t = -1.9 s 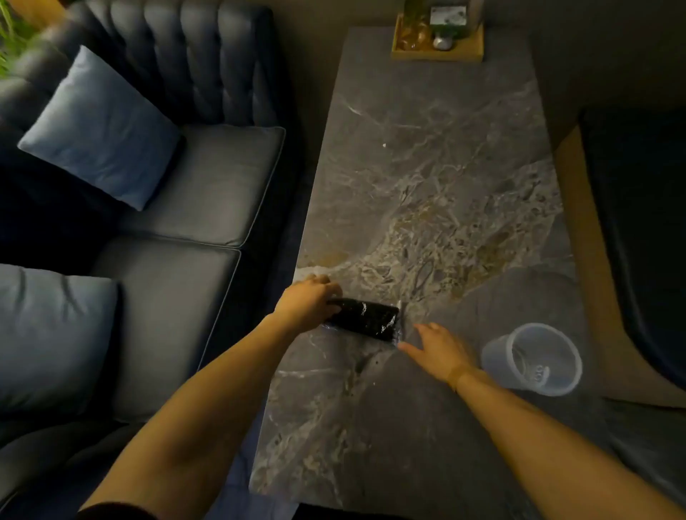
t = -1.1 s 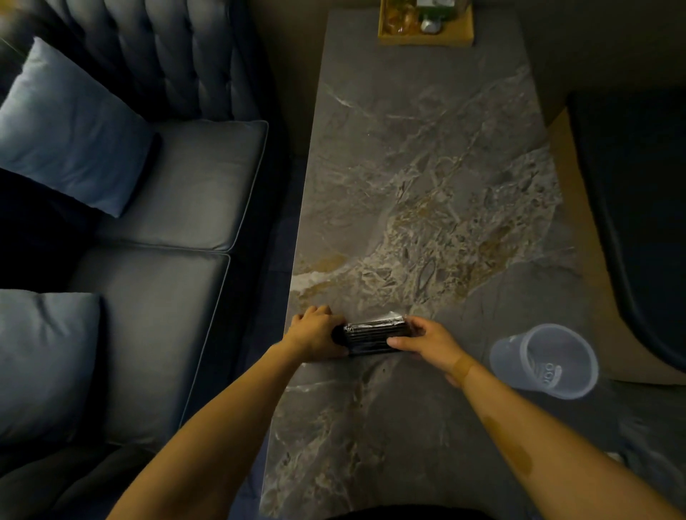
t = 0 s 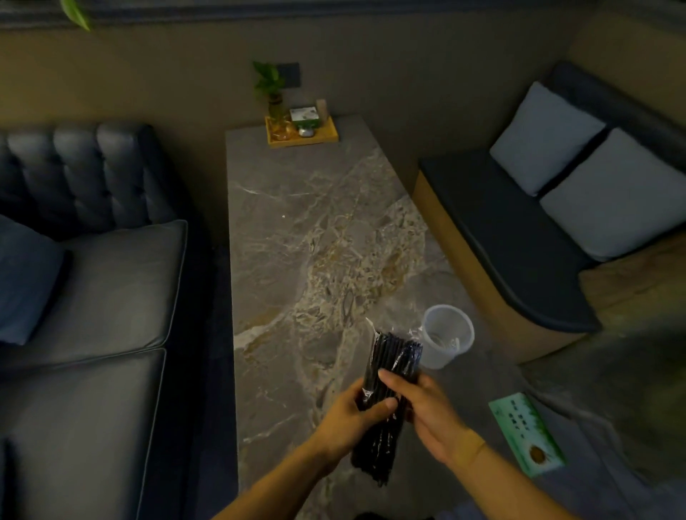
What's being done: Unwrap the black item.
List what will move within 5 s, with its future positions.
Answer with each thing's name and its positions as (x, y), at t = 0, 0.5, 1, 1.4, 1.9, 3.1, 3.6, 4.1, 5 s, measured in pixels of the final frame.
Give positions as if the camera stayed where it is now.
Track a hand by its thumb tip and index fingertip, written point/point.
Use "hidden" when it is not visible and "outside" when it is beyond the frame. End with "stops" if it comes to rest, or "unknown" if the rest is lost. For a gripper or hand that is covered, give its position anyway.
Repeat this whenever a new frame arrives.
bundle of black straws: (386, 405) (485, 435) (538, 429) (508, 436) (468, 443) (436, 426) (422, 421) (389, 413) (385, 369)
clear plastic wrapper: (387, 401) (478, 421) (528, 411) (497, 415) (466, 428) (469, 403) (454, 398) (417, 396) (398, 360)
left hand: (394, 404)/(393, 386) (451, 361)/(451, 355) (503, 366)/(455, 348) (495, 382)/(468, 377) (471, 382)/(440, 373) (460, 395)/(438, 375) (445, 398)/(431, 370) (414, 406)/(404, 376) (325, 406)/(328, 394)
right hand: (382, 378)/(376, 368) (460, 415)/(451, 387) (507, 397)/(502, 363) (485, 422)/(471, 365) (467, 416)/(452, 373) (490, 350)/(479, 318) (424, 306)/(438, 302) (401, 316)/(408, 318) (446, 283)/(450, 284)

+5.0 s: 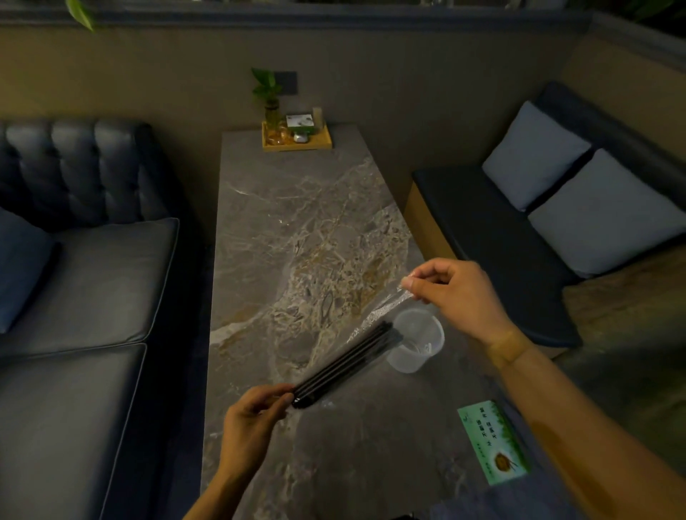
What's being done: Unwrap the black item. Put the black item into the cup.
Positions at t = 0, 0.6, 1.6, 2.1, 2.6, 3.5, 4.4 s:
bundle of black straws: (345, 365) (323, 358) (353, 339) (357, 326) (379, 318) (417, 320) (420, 323)
clear plastic wrapper: (359, 356) (355, 345) (369, 328) (377, 308) (385, 293) (413, 268) (426, 250)
left hand: (288, 400)/(291, 388) (266, 380)/(271, 365) (285, 321)/(292, 304) (316, 271)/(331, 261) (351, 238)/(374, 229) (449, 197)/(459, 195) (472, 166)/(480, 158)
right hand: (406, 282)/(410, 284) (434, 294)/(431, 298) (444, 299)/(438, 307) (452, 301)/(449, 308) (454, 304)/(452, 308) (461, 320)/(460, 322) (465, 313)/(464, 316)

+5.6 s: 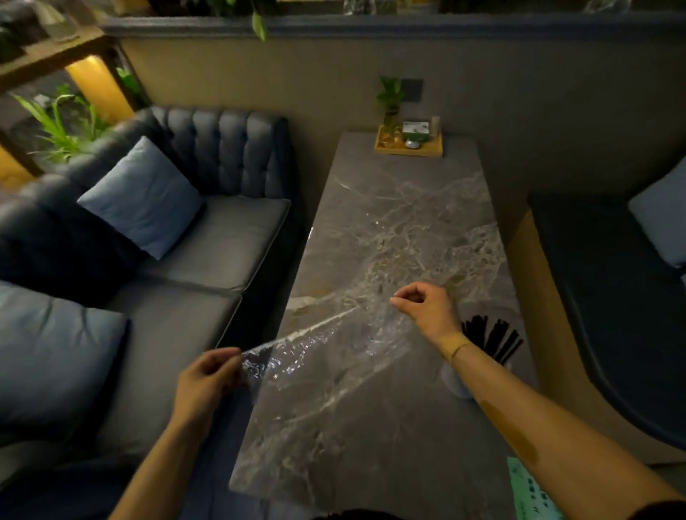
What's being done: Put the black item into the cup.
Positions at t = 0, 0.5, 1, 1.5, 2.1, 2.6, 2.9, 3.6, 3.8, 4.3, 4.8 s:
bundle of black straws: (489, 343) (489, 343) (489, 343) (489, 343) (489, 343) (489, 343) (480, 343) (468, 343) (465, 345) (480, 362) (480, 366)
clear plastic wrapper: (327, 354) (333, 401) (333, 409) (336, 401) stops
left hand: (239, 367)/(240, 358) (263, 449)/(263, 448) (262, 436)/(263, 439) (347, 386)/(347, 387) (434, 383)/(427, 358) (485, 363)/(448, 316) (495, 347)/(461, 308) (502, 344)/(482, 323) (501, 348)/(475, 321) (497, 346)/(490, 327) (479, 339)/(473, 339)
right hand: (388, 302)/(394, 302) (363, 326)/(361, 326) (354, 343)/(361, 325) (401, 397)/(404, 387) (529, 418)/(533, 393) (492, 376)/(506, 324) (476, 364)/(480, 323) (461, 352)/(461, 335) (457, 363)/(458, 331) (466, 388)/(474, 330) (467, 386)/(474, 329)

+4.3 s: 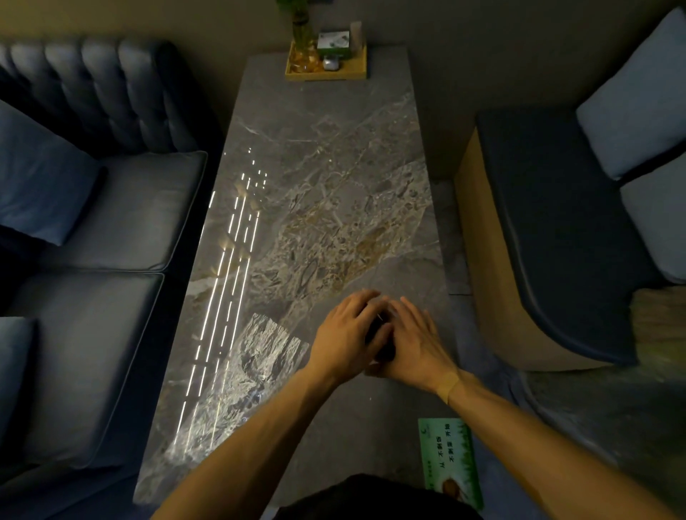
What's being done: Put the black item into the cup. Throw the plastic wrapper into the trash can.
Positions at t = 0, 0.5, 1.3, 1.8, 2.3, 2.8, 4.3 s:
bundle of black straws: (381, 339) (382, 343) (362, 332) (361, 332) (367, 334) stops
clear plastic wrapper: (240, 388) (240, 388) (240, 388) (240, 388) (240, 388) (240, 388) (240, 408)
left hand: (390, 325)/(387, 301) (372, 318)/(371, 316) (368, 361)/(344, 316) (374, 363)/(346, 315) (314, 398)/(312, 381) (254, 430)/(255, 414) (198, 424)/(200, 423)
right hand: (363, 371)/(378, 301) (364, 369)/(377, 300) (349, 354)/(358, 303) (351, 349)/(356, 305) (410, 388)/(424, 355) (382, 433)/(389, 416) (263, 434)/(264, 434)

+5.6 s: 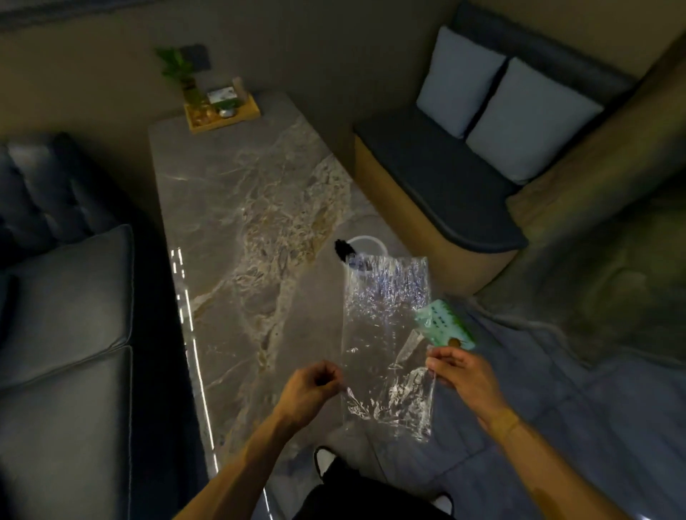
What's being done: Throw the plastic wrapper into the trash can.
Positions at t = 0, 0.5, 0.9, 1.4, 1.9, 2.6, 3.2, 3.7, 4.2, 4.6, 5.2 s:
clear plastic wrapper: (387, 345) (575, 381) outside outside outside outside outside outside outside outside outside
left hand: (345, 386)/(341, 387) (511, 402)/(514, 405) (622, 420)/(636, 421) outside outside outside outside outside outside outside outside
right hand: (427, 363)/(426, 355) (628, 424)/(631, 419) outside outside outside outside outside outside outside outside outside

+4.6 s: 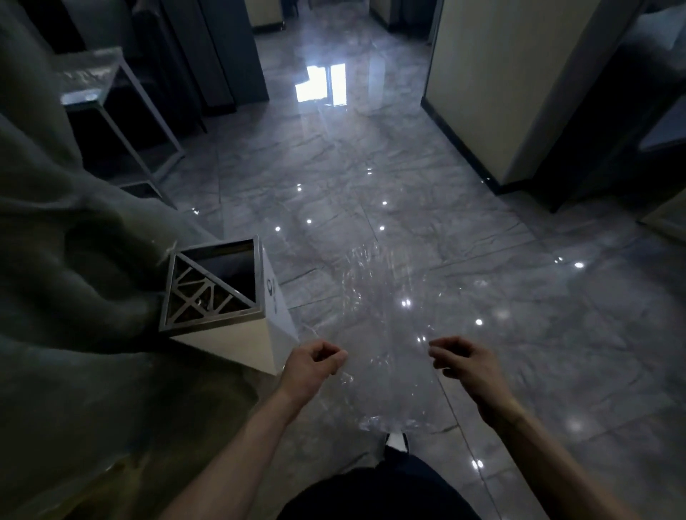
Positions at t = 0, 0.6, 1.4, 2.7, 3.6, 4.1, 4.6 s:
clear plastic wrapper: (388, 339) (404, 263) (343, 182) (296, 196) (271, 232) (260, 229) (248, 238)
left hand: (344, 353)/(343, 357) (370, 280)/(367, 283) (321, 206)/(319, 202) (313, 223)/(312, 218) (275, 249)/(272, 260) (263, 241)/(260, 250) (247, 257)/(244, 257)
right hand: (432, 349)/(430, 345) (443, 265)/(441, 263) (374, 175)/(372, 176) (304, 175)/(303, 176) (268, 209)/(267, 211) (247, 207)/(244, 210) (247, 200)/(232, 208)

